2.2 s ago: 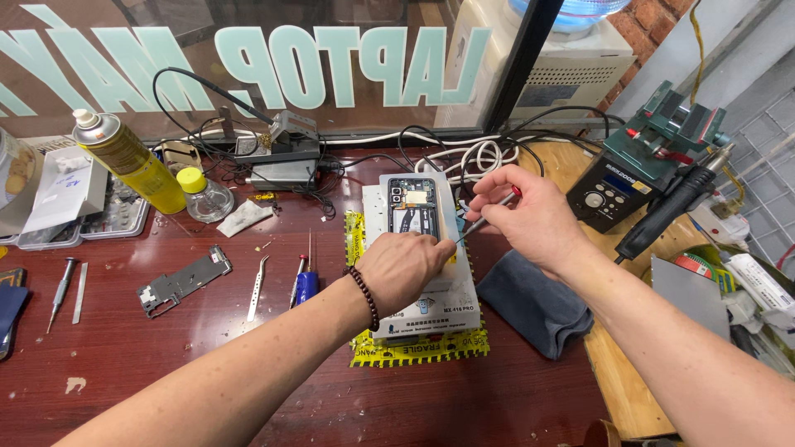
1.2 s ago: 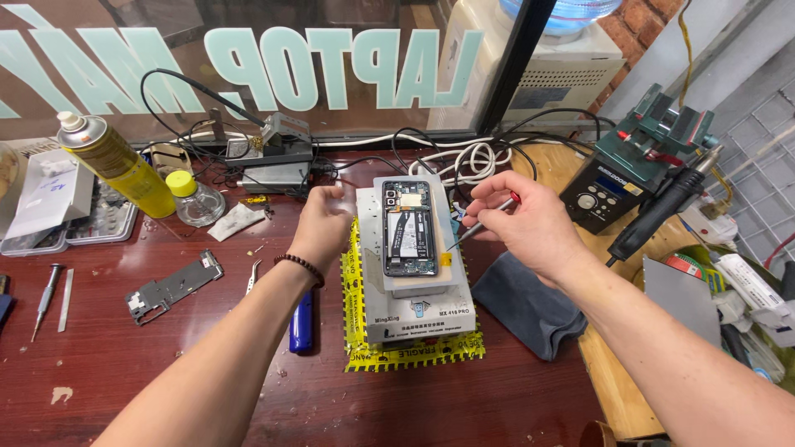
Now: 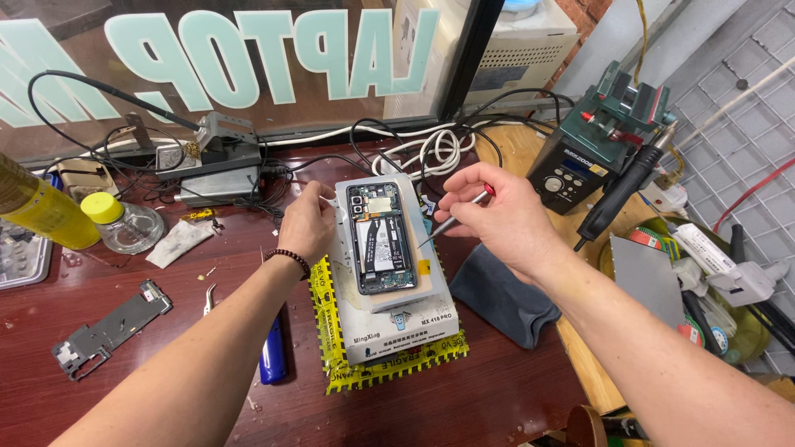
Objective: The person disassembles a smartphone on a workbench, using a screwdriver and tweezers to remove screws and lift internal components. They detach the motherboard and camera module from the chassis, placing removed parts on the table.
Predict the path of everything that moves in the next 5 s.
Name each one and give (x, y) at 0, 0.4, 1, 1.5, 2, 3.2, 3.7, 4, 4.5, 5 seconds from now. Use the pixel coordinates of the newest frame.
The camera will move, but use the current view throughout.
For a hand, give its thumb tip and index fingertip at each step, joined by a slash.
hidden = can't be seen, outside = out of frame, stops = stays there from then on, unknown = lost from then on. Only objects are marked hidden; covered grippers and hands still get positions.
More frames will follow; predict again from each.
silver precision screwdriver with red cap: (455, 219) (453, 212) (448, 171) (415, 163) (402, 164) (385, 166) hidden hidden hidden (379, 162)
left hand: (328, 208)/(328, 197) (322, 207)/(332, 196) (349, 219)/(350, 210) (375, 251)/(359, 226) (370, 253)/(355, 225) (368, 255)/(353, 226) (360, 252)/(341, 226) (344, 236)/(323, 216) (345, 218)/(334, 201) (352, 205)/(351, 195)
right hand: (450, 205)/(446, 189) (450, 198)/(446, 183) (444, 161)/(446, 143) (407, 155)/(403, 138) (393, 154)/(389, 141) (372, 162)/(384, 153) (359, 161)/(343, 156) (349, 156)/(341, 150) (360, 167)/(349, 153) (374, 164)/(357, 150)

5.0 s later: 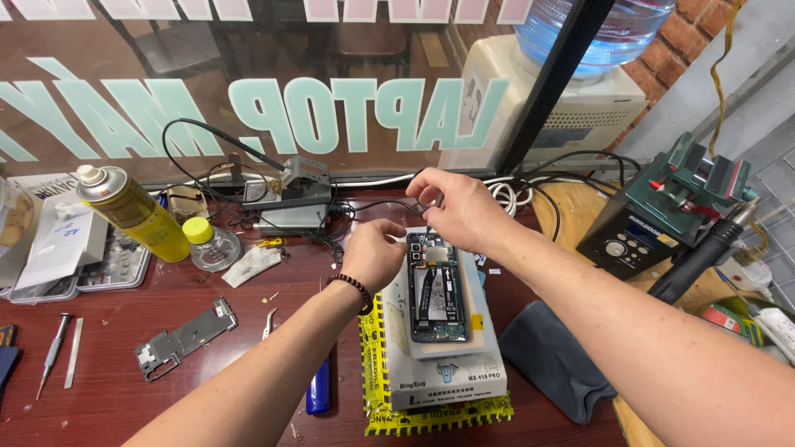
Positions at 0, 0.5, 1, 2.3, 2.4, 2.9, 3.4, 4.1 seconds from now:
silver precision screwdriver with red cap: (434, 209) (439, 213) (455, 214) (495, 233) (494, 236) (501, 236) (508, 230) (264, 261)
left hand: (403, 246)/(403, 236) (402, 245)/(407, 238) (412, 231)/(425, 217) (378, 251)/(375, 224) (381, 255)/(380, 229) (385, 255)/(380, 240) (388, 258)/(389, 255) (275, 278)/(285, 288)
right hand: (428, 210)/(414, 196) (436, 208)/(423, 197) (456, 198)/(445, 186) (490, 222)/(486, 202) (490, 225)/(486, 205) (506, 224)/(498, 203) (516, 186)/(505, 182) (464, 207)/(457, 209)

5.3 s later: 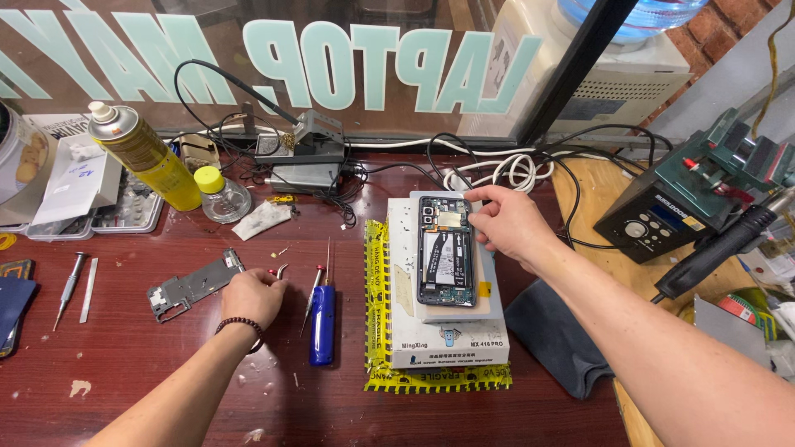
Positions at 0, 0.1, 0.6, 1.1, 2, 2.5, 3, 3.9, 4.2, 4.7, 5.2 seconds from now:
opened smartphone: (446, 251) (446, 251) (446, 251) (446, 251) (446, 251) (446, 251) (446, 251) (445, 252) (445, 228) (441, 196) (438, 195)
translucent sheet with yellow tab: (453, 257) (453, 257) (453, 257) (453, 257) (453, 257) (453, 257) (453, 257) (453, 258) (454, 237) (457, 211) (453, 207)
silver precision screwdriver with red cap: (270, 292) (267, 293) (255, 298) stops
curved metal tweezers: (277, 292) (277, 292) (277, 292) (277, 292) (279, 258) (435, 207) (507, 242) (508, 263) (522, 272) (524, 267) (510, 196)
left hand: (284, 282)/(277, 284) (287, 283)/(281, 283) (282, 295)/(278, 290) (306, 298)/(296, 296) (285, 274)/(272, 270) (415, 216)/(412, 212) (403, 268)/(388, 255) (409, 271)/(411, 280) (409, 234)/(418, 246) (406, 188)/(407, 198) (415, 198)/(424, 199)
right hand: (471, 220)/(465, 201) (470, 220)/(464, 200) (468, 221)/(463, 201) (469, 219)/(463, 199) (470, 220)/(464, 201) (423, 230)/(416, 222) (470, 253)/(473, 253) (463, 269)/(472, 276) (468, 234)/(472, 248) (476, 193)/(480, 206) (504, 177)/(483, 186)

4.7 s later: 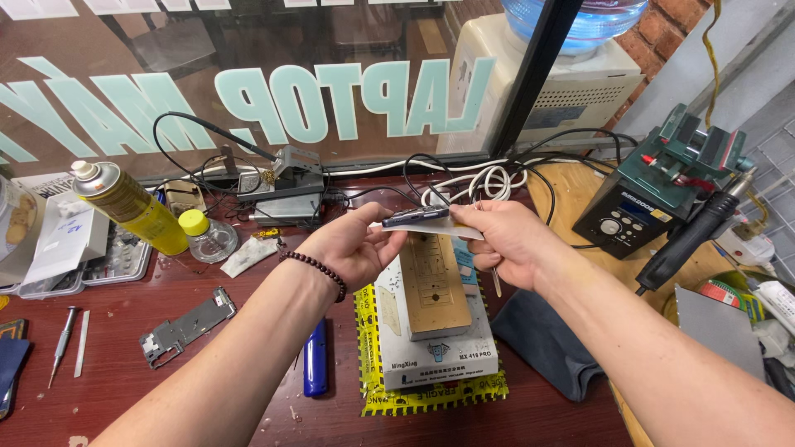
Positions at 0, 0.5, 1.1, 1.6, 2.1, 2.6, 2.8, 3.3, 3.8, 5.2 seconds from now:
opened smartphone: (414, 216) (411, 214) (404, 211) (403, 213) (399, 209) (398, 209) (400, 208) (402, 233) (409, 266) (421, 270)
translucent sheet with yellow tab: (430, 228) (427, 225) (416, 223) (415, 224) (417, 225) (420, 225) (422, 224) (424, 250) (429, 274) (431, 274)
curved metal tweezers: (494, 276) (474, 210) (438, 220) (439, 222) (442, 222) (444, 234) (445, 239) (447, 250) (453, 265) (440, 255)
left hand: (389, 209)/(392, 219) (398, 218)/(407, 218) (391, 205)/(397, 203) (393, 206)/(397, 205) (400, 210)/(403, 207) (409, 212)/(405, 205) (407, 206)/(404, 204) (411, 244)/(398, 235) (420, 296)/(400, 282) (420, 286)/(399, 259)
right hand: (456, 207)/(461, 219) (479, 189)/(462, 200) (438, 227)/(434, 208) (438, 230)/(437, 213) (437, 234)/(442, 229) (439, 239)/(442, 227) (443, 243)/(446, 231) (448, 256)/(449, 247) (455, 271)/(453, 260) (443, 262)/(440, 252)

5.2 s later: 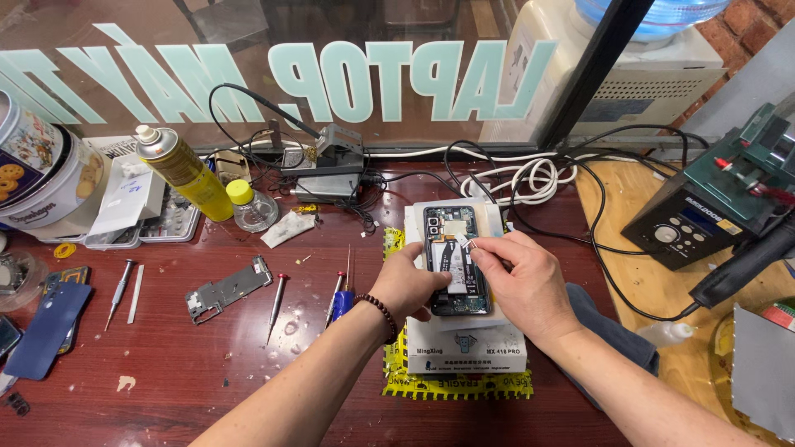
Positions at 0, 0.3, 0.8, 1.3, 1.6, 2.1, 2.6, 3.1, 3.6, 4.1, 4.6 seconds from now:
curved metal tweezers: (473, 247) (466, 247) (445, 257) (471, 242) (489, 238) (488, 236) (493, 232) (494, 225) (429, 216) (469, 198) (543, 256)
small SIM card tray: (463, 241) (460, 242) (437, 253) hidden hidden hidden hidden hidden hidden (201, 274) (193, 268)
left hand: (449, 276)/(430, 247) (415, 250)/(407, 235) (421, 245)/(422, 245) (371, 233)/(366, 227) (368, 237)/(368, 230) (369, 239)/(367, 235) (367, 245)/(368, 238) (356, 230)/(351, 230) (193, 260)/(189, 262) (205, 272)/(201, 267) (276, 231)/(272, 228)
right hand: (476, 254)/(474, 243) (471, 253)/(468, 242) (447, 263)/(445, 250) (470, 248)/(471, 240) (489, 243)/(490, 237) (485, 242)/(486, 237) (493, 237)/(493, 232) (493, 230)/(492, 226) (429, 224)/(430, 215) (465, 207)/(465, 203) (520, 265)/(515, 257)

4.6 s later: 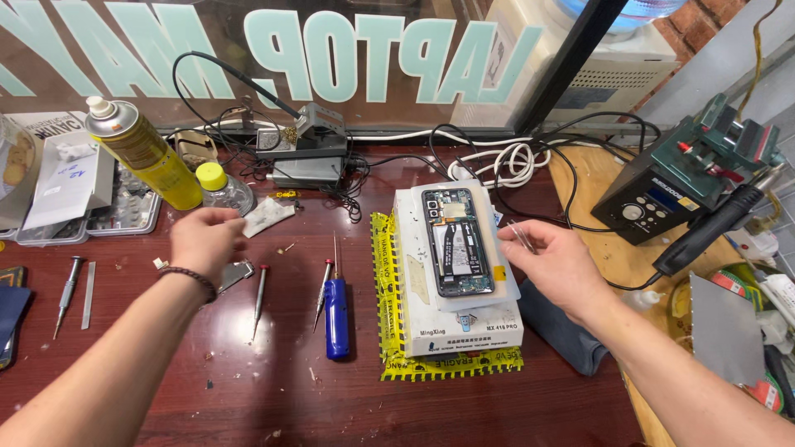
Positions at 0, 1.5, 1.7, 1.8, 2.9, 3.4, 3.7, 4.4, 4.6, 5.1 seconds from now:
curved metal tweezers: (520, 237) (466, 281) (463, 280) (464, 280) (469, 279) (483, 293) (469, 276) (458, 269) (464, 241) (292, 270)
left hand: (245, 220)/(240, 217) (433, 288)/(423, 281) (434, 290)/(422, 278) (434, 290)/(423, 279) (437, 294)/(425, 279) (434, 294)/(424, 279) (427, 285)/(419, 274) (410, 260)/(396, 251) (420, 259)/(415, 257) (312, 280)/(301, 276)
right hand: (500, 246)/(494, 239) (468, 286)/(467, 277) (467, 284)/(466, 280) (467, 284)/(465, 281) (470, 280)/(468, 284) (472, 280)/(470, 285) (473, 281)/(472, 284) (464, 278)/(463, 271) (465, 250)/(461, 245) (430, 210)/(426, 194)

